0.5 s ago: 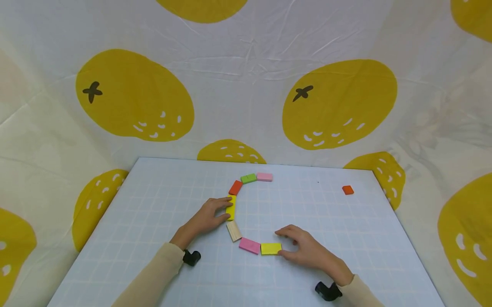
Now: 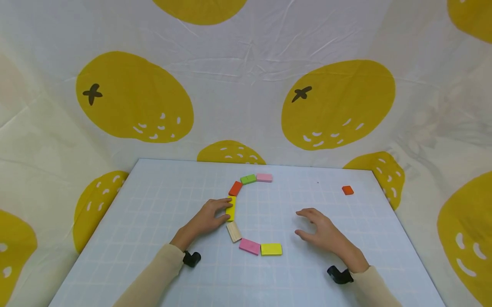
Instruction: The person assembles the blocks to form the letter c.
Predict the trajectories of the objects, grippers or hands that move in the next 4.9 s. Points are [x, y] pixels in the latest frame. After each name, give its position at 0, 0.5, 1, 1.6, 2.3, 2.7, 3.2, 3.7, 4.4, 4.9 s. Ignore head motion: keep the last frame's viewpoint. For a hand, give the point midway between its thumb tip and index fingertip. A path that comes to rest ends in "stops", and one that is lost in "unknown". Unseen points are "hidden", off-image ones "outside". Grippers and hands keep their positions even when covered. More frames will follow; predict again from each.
small orange square block: [347, 190] [347, 190] [347, 190] [346, 192] [344, 194] [338, 199] [331, 207] [317, 220] [306, 228] [300, 234]
right hand: [296, 225] [324, 204] [341, 192] [345, 193] [346, 196] [339, 202] [331, 209] [318, 221] [306, 230] [299, 238]

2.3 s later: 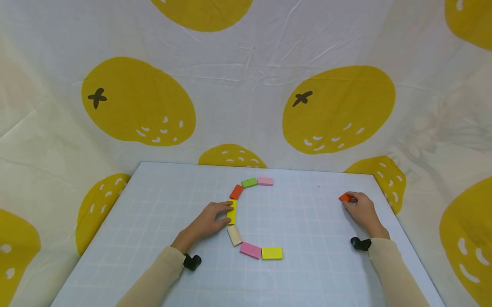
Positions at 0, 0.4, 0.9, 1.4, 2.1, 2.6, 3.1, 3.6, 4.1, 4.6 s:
small orange square block: [345, 198] [339, 203] [331, 211] [317, 223] [307, 231] [301, 237] [293, 246] [288, 249] stops
right hand: [347, 200] [340, 206] [332, 213] [319, 224] [307, 234] [300, 241] [291, 250] stops

